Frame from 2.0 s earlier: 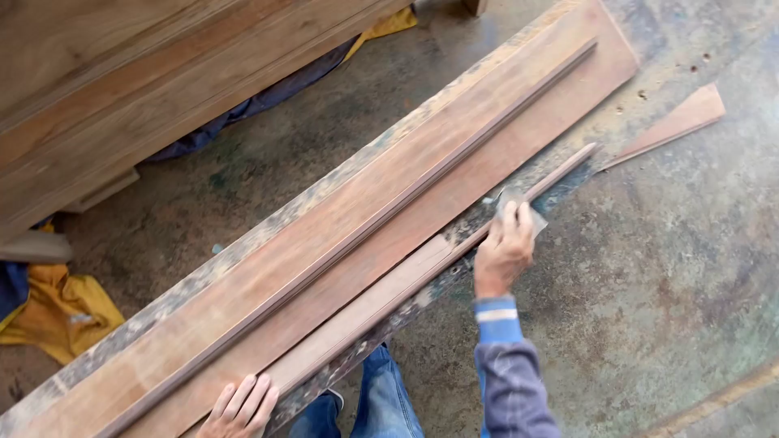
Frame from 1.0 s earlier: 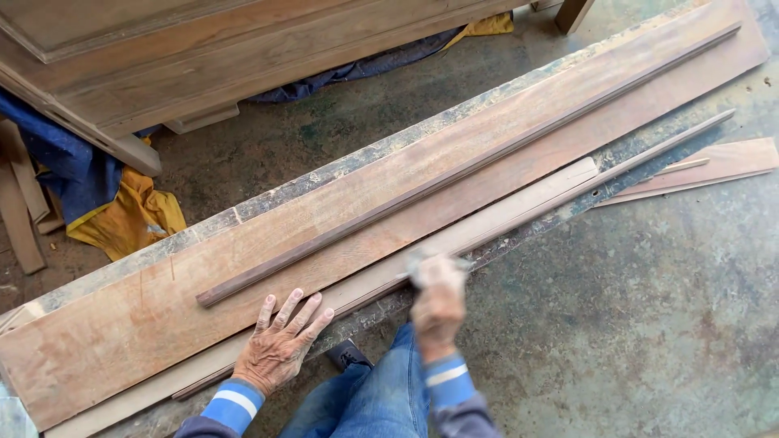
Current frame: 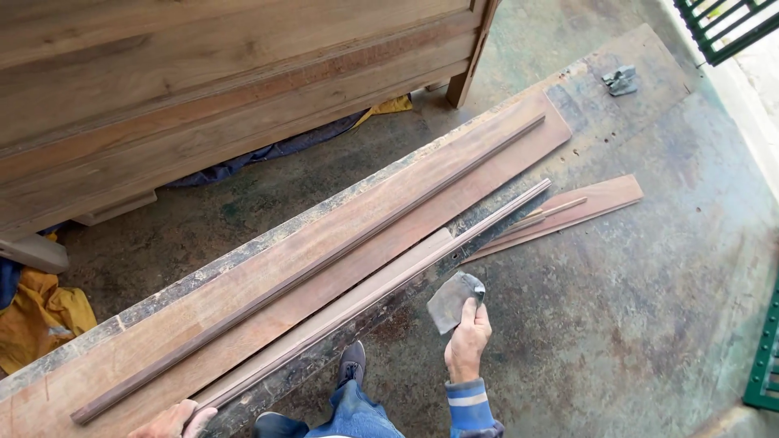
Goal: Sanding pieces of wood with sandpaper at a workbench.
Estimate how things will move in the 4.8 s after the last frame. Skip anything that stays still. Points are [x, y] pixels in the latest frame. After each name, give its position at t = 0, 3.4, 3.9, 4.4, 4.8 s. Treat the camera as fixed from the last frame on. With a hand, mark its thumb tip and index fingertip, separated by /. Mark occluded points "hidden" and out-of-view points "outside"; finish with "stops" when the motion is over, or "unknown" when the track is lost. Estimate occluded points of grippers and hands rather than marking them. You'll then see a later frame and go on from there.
folded gray sandpaper: [455, 301] [506, 193] [459, 228] [404, 260] [401, 254]
long pale grooved wooden molding strip: [368, 298] hidden hidden [374, 307] [339, 310]
right hand: [470, 301]/[461, 294] [498, 199]/[502, 188] [450, 241]/[453, 225] [411, 268]/[405, 251] [396, 272]/[392, 252]

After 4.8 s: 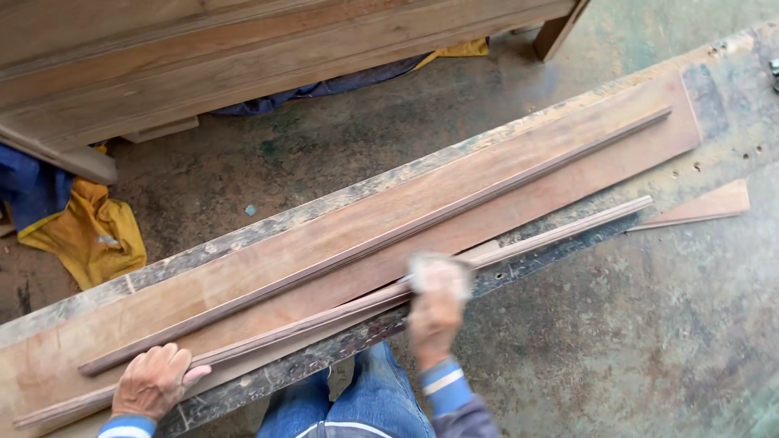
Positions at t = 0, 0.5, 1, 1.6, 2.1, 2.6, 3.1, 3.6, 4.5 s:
folded gray sandpaper: [438, 273] [372, 293] [352, 307] [343, 314] [381, 300] [512, 245] [506, 248] [562, 230] [595, 221]
long pale grooved wooden molding strip: [359, 307] [336, 312] [315, 320] [320, 313] [342, 306] [360, 294] [387, 295] [409, 282] [420, 280]
left hand: [211, 365]/[180, 364] [219, 362]/[182, 366] [217, 363]/[186, 362] [220, 359]/[192, 355] [218, 360]/[192, 355] [216, 349]/[186, 349] [353, 312]/[363, 284] [344, 300]/[367, 276] [344, 303]/[367, 280]
right hand: [428, 293]/[427, 269] [364, 318]/[361, 306] [347, 331]/[348, 308] [333, 327]/[335, 308] [375, 313]/[377, 295] [494, 257]/[498, 246] [495, 264]/[503, 246] [547, 234]/[551, 223] [593, 231]/[594, 222]

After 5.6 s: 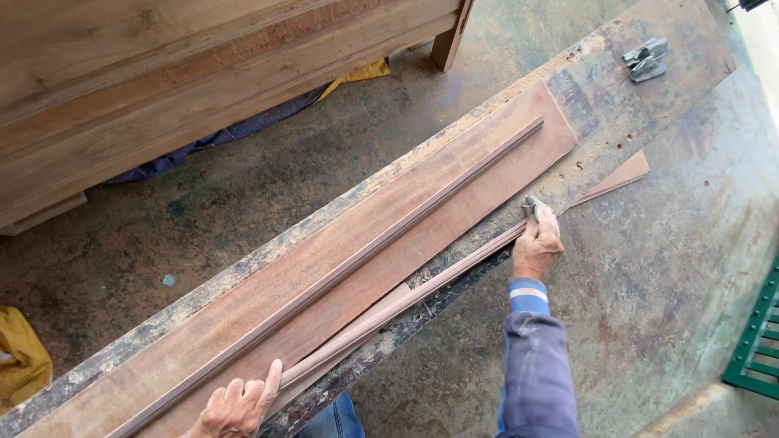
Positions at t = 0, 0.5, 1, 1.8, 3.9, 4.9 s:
folded gray sandpaper: [538, 211] [497, 237] [440, 274] [468, 289] [409, 257] [281, 354]
long pale grooved wooden molding strip: [341, 342] [328, 349] [305, 364] [272, 380] hidden [197, 421]
left hand: [250, 390]/[274, 362] [250, 396]/[272, 358] [253, 394]/[273, 361] [199, 432]/[227, 395] unknown
right hand: [529, 218]/[532, 207] [488, 243]/[491, 230] [417, 285]/[412, 275] [470, 308]/[480, 292] [402, 265]/[402, 250] [296, 372]/[281, 357]

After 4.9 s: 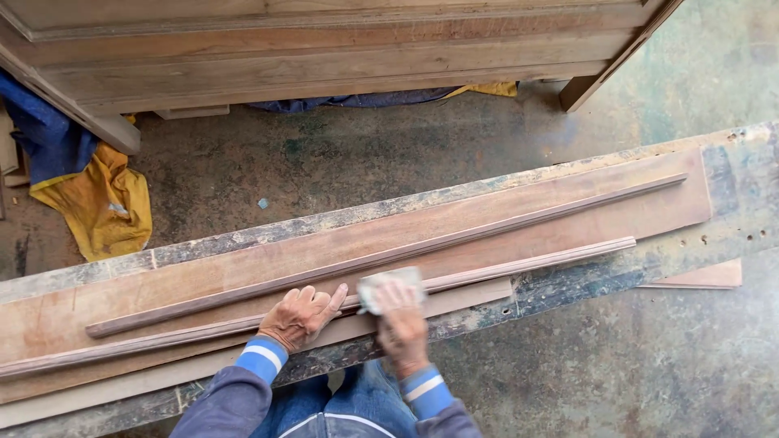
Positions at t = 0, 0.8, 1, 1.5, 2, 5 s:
folded gray sandpaper: [389, 288] [509, 268] [426, 287] [448, 270] [674, 314] [277, 388]
long pale grooved wooden molding strip: [310, 310] [312, 309] [314, 308] [316, 304] [306, 342] outside
left hand: [326, 310]/[344, 285] [332, 311]/[344, 284] [334, 311]/[345, 283] [331, 308]/[342, 281] [350, 347]/[338, 333] outside
right hand: [395, 309]/[390, 290] [491, 282]/[495, 267] [428, 295]/[429, 280] [448, 280]/[443, 268] [670, 322]/[660, 309] [255, 398]/[235, 380]

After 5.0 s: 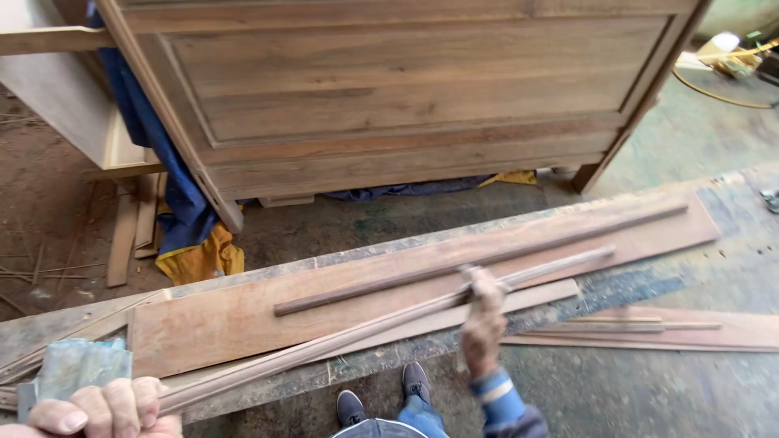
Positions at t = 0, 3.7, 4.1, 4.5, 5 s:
folded gray sandpaper: [480, 282] [565, 270] [564, 267] [600, 276] [635, 270]
long pale grooved wooden molding strip: [353, 335] hidden [433, 312] [473, 306] [494, 295]
right hand: [464, 294]/[453, 281] [554, 274]/[554, 262] [551, 270]/[554, 259] [605, 273]/[602, 264] [655, 263]/[647, 267]

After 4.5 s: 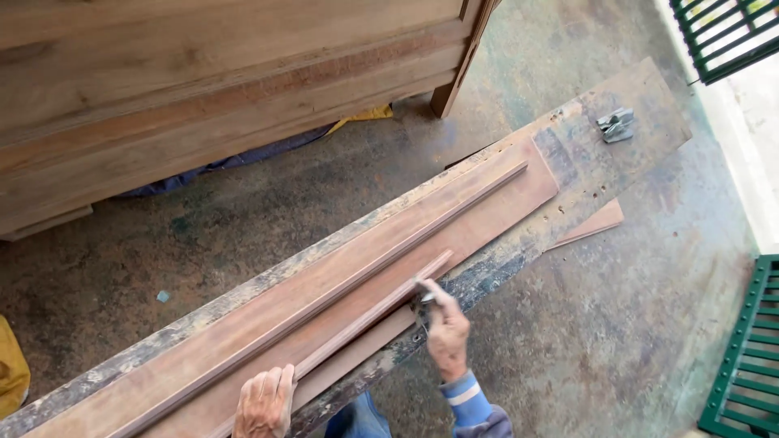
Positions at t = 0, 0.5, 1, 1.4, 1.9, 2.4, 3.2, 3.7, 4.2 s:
folded gray sandpaper: [427, 302] [473, 258] [457, 252] [444, 251] [455, 241] [459, 235] [472, 249] [472, 251] [457, 268]
long pale grooved wooden molding strip: [278, 389] [307, 359] [308, 352] [309, 352] [313, 350] stops
left hand: [296, 379]/[291, 358] [317, 353]/[327, 325] [328, 347]/[331, 322] [330, 346]/[329, 325] [333, 348]/[333, 326] [335, 343]/[335, 321] [341, 342]/[337, 322] stops
right hand: [433, 296]/[429, 283] [492, 247]/[486, 249] [455, 243]/[465, 239] [444, 242]/[452, 240] [455, 234]/[464, 232] [463, 229]/[469, 230] [471, 254]/[469, 247] [469, 254]/[467, 246] [458, 263]/[456, 256]

